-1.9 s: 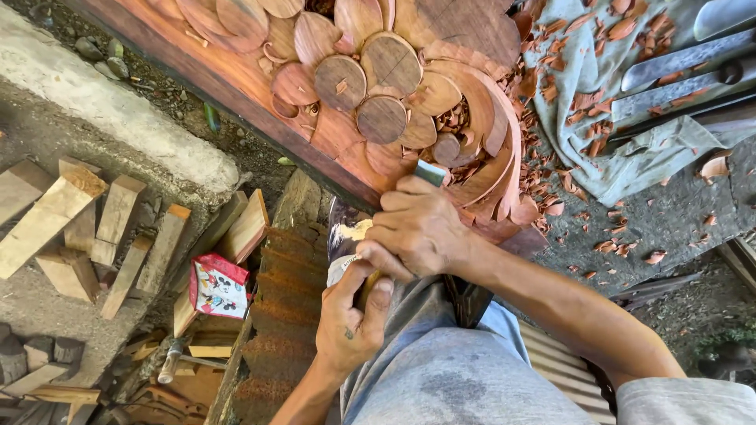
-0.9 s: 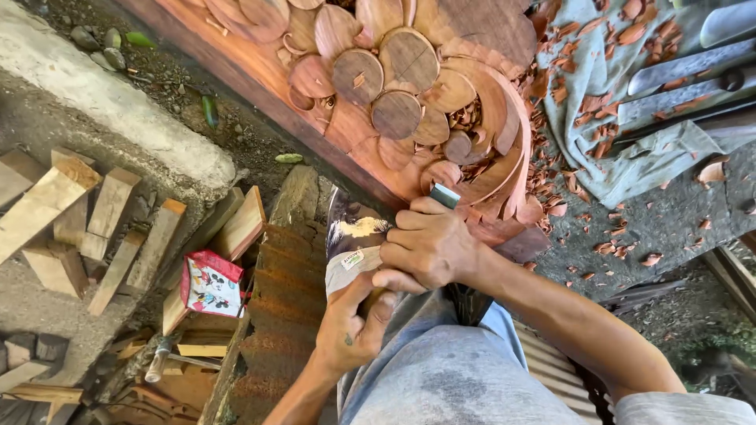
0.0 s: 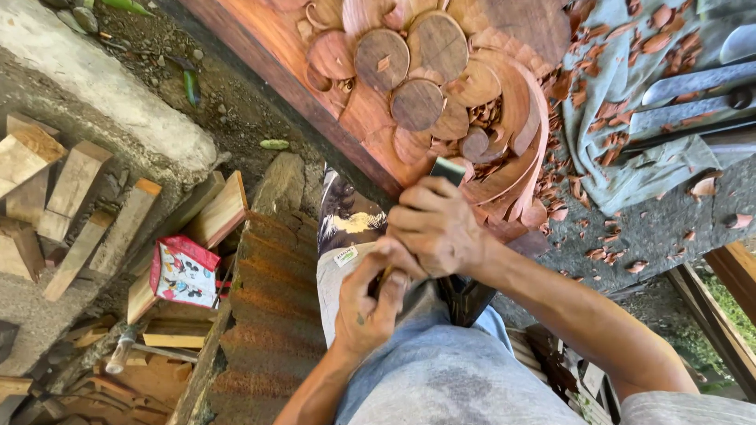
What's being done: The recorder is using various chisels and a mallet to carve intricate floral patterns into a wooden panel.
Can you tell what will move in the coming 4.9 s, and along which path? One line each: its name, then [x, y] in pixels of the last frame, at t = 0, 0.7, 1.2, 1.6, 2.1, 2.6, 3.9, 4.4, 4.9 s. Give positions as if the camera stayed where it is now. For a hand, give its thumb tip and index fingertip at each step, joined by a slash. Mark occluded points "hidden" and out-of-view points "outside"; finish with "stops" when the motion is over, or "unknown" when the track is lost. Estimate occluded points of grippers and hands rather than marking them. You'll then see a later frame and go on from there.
wide chisel with light wooden handle: [413, 233] [412, 240] [413, 235] [422, 275] [418, 244] [410, 247] [410, 242] [420, 228] [418, 240]
left hand: [399, 270]/[410, 271] [398, 279]/[403, 268] [394, 276]/[399, 265] [391, 310]/[403, 287] [393, 283]/[401, 248] [407, 287]/[407, 275] [399, 282]/[402, 261] [407, 266]/[411, 254] [405, 277]/[404, 267]
right hand: [380, 251]/[396, 241] [383, 245]/[396, 236] [384, 245]/[398, 232] [406, 280]/[417, 257] [391, 273]/[404, 233] [382, 270]/[402, 255] [384, 251]/[400, 244] [392, 248]/[405, 235] [383, 254]/[402, 240]

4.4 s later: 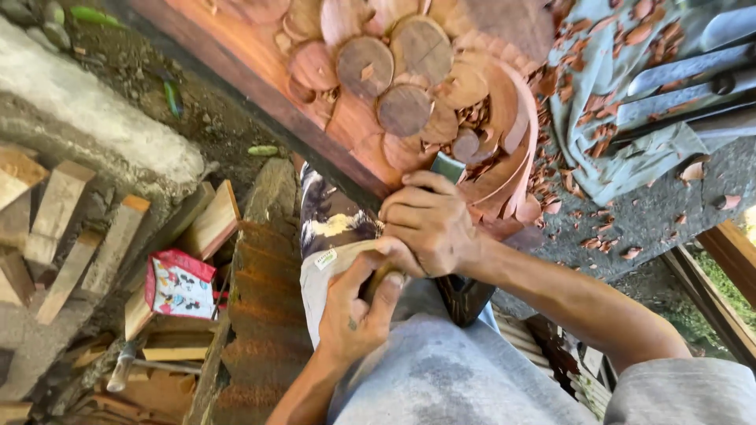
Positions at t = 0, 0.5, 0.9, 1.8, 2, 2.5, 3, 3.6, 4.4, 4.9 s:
wide chisel with light wooden handle: [408, 233] [407, 246] [408, 244] [413, 237] [409, 232] [404, 238] [409, 226] [414, 298] [445, 230] [443, 235]
left hand: [396, 275]/[400, 261] [395, 285]/[394, 275] [398, 281]/[396, 276] [402, 278]/[404, 265] [401, 277]/[399, 269] [392, 282]/[391, 274] [393, 269]/[392, 251] [383, 324]/[412, 289] [416, 267]/[422, 255] [419, 270]/[417, 261]
right hand: [379, 256]/[393, 242] [370, 263]/[390, 246] [375, 257]/[390, 239] [384, 262]/[406, 242] [386, 266]/[407, 237] [384, 278]/[399, 241] [387, 261]/[395, 229] [392, 313]/[401, 279] [427, 227]/[429, 231] [432, 227]/[436, 238]

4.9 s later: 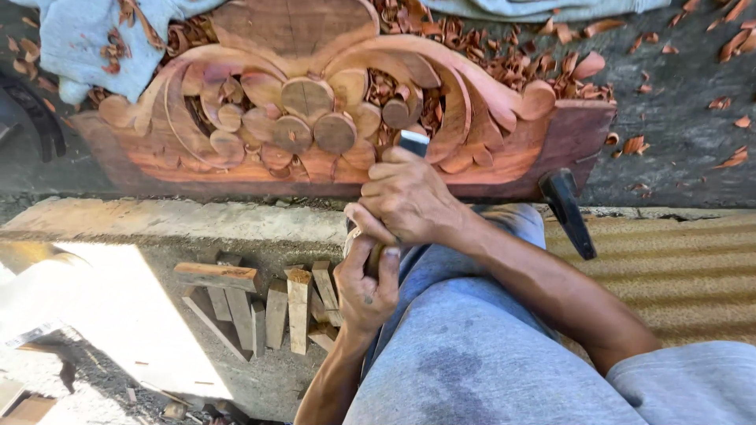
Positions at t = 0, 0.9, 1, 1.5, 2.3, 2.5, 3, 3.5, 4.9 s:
wide chisel with light wooden handle: [391, 210] [395, 203] [395, 210] [426, 253] [507, 207] [513, 199] [362, 207] [293, 203] [287, 106]
left hand: [391, 247]/[391, 240] [399, 244]/[401, 237] [402, 256]/[402, 248] [400, 287]/[418, 245] [398, 88]/[376, 32] [387, 79]/[362, 7] [305, 239]/[328, 196] [239, 226]/[277, 189] [259, 139]/[264, 121]
right hand: [352, 215]/[380, 217] [357, 212]/[383, 214] [363, 221]/[386, 219] [410, 287]/[420, 232] [477, 242]/[503, 181] [472, 231]/[509, 177] [333, 231]/[368, 183] [266, 225]/[306, 189] [250, 111]/[279, 99]

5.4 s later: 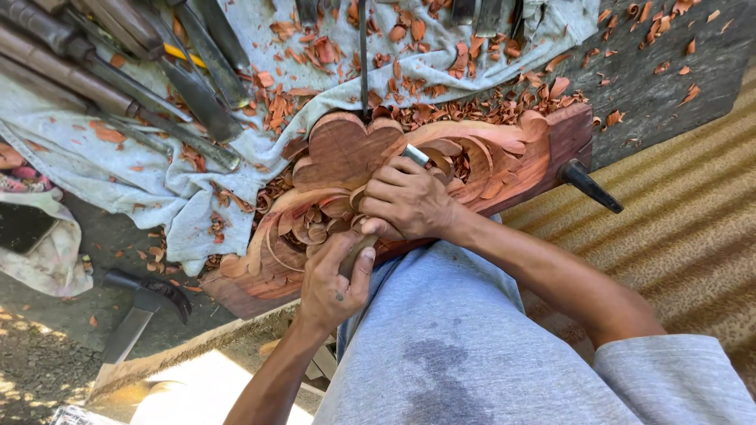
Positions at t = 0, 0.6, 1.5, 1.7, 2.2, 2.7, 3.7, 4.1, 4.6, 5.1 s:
wide chisel with light wooden handle: [379, 213] [385, 207] [382, 200] [389, 192] [386, 197] [391, 197] [400, 206] [505, 267] [535, 250] [538, 221]
left hand: [369, 249]/[367, 236] [371, 246]/[369, 230] [369, 237]/[366, 224] [373, 232]/[373, 212] [372, 234]/[369, 216] [377, 234]/[377, 212] [378, 239]/[384, 217] [377, 176]/[361, 147] [390, 154]/[366, 109] [394, 170]/[376, 124]
right hand: [359, 231]/[370, 207] [359, 226]/[374, 206] [359, 215]/[371, 198] [369, 198]/[379, 193] [360, 207]/[372, 194] [368, 206]/[378, 193] [380, 207]/[388, 193] [510, 245]/[506, 259] [502, 264]/[513, 231] [497, 229]/[544, 161]

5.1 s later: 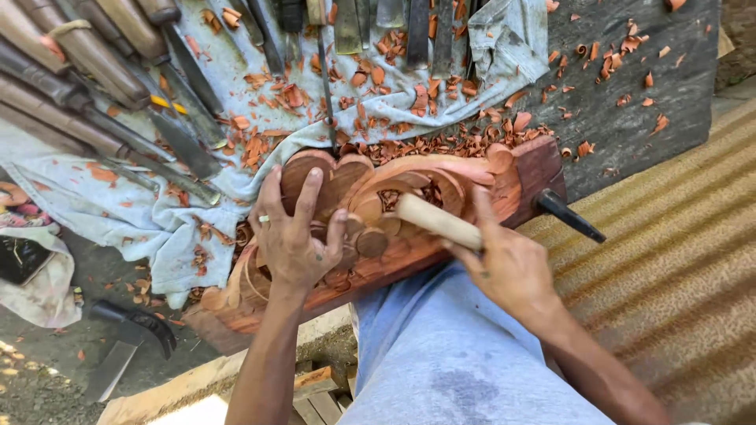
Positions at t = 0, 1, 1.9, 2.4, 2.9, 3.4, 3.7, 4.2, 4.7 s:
wide chisel with light wooden handle: [482, 240] [637, 211] [590, 185] [568, 234] [544, 238] [403, 322] [403, 318] [408, 309] [410, 308]
left hand: [342, 209]/[316, 172] [443, 283]/[436, 252] [402, 260]/[385, 230] [407, 251]/[392, 220] [411, 260]/[399, 244] [415, 370]/[404, 336] [428, 356]/[410, 328] [435, 337]/[431, 326] [437, 333]/[436, 320]
right hand: [447, 251]/[478, 185] [605, 215]/[599, 193] [546, 187]/[555, 167] [532, 240]/[538, 215] [522, 253]/[528, 220] [395, 347]/[395, 323] [407, 347]/[406, 318] [411, 338]/[409, 312] [404, 333]/[407, 315]

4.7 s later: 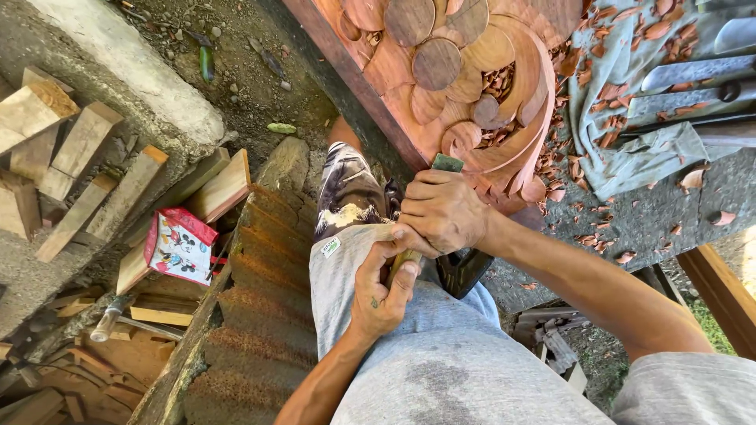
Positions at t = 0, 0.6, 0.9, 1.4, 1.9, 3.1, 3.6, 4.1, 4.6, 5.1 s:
wide chisel with light wooden handle: [422, 221] [421, 218] [422, 217] [421, 211] [419, 214] [421, 193] [417, 206] [416, 172] [441, 126] [440, 126]
left hand: [411, 264]/[411, 249] [409, 267]/[409, 252] [410, 260]/[409, 245] [409, 258]/[410, 247] [408, 257]/[410, 237] [399, 238]/[404, 215] [387, 231]/[399, 196] [391, 207]/[437, 171] [400, 148]/[413, 123] [402, 141]/[408, 125]
right hand: [394, 231]/[419, 226] [395, 232]/[418, 226] [394, 228]/[419, 222] [395, 227]/[423, 213] [397, 239]/[423, 214] [397, 249]/[422, 197] [390, 240]/[407, 193] [387, 170]/[416, 165] [431, 131]/[451, 129] [438, 127]/[448, 127]

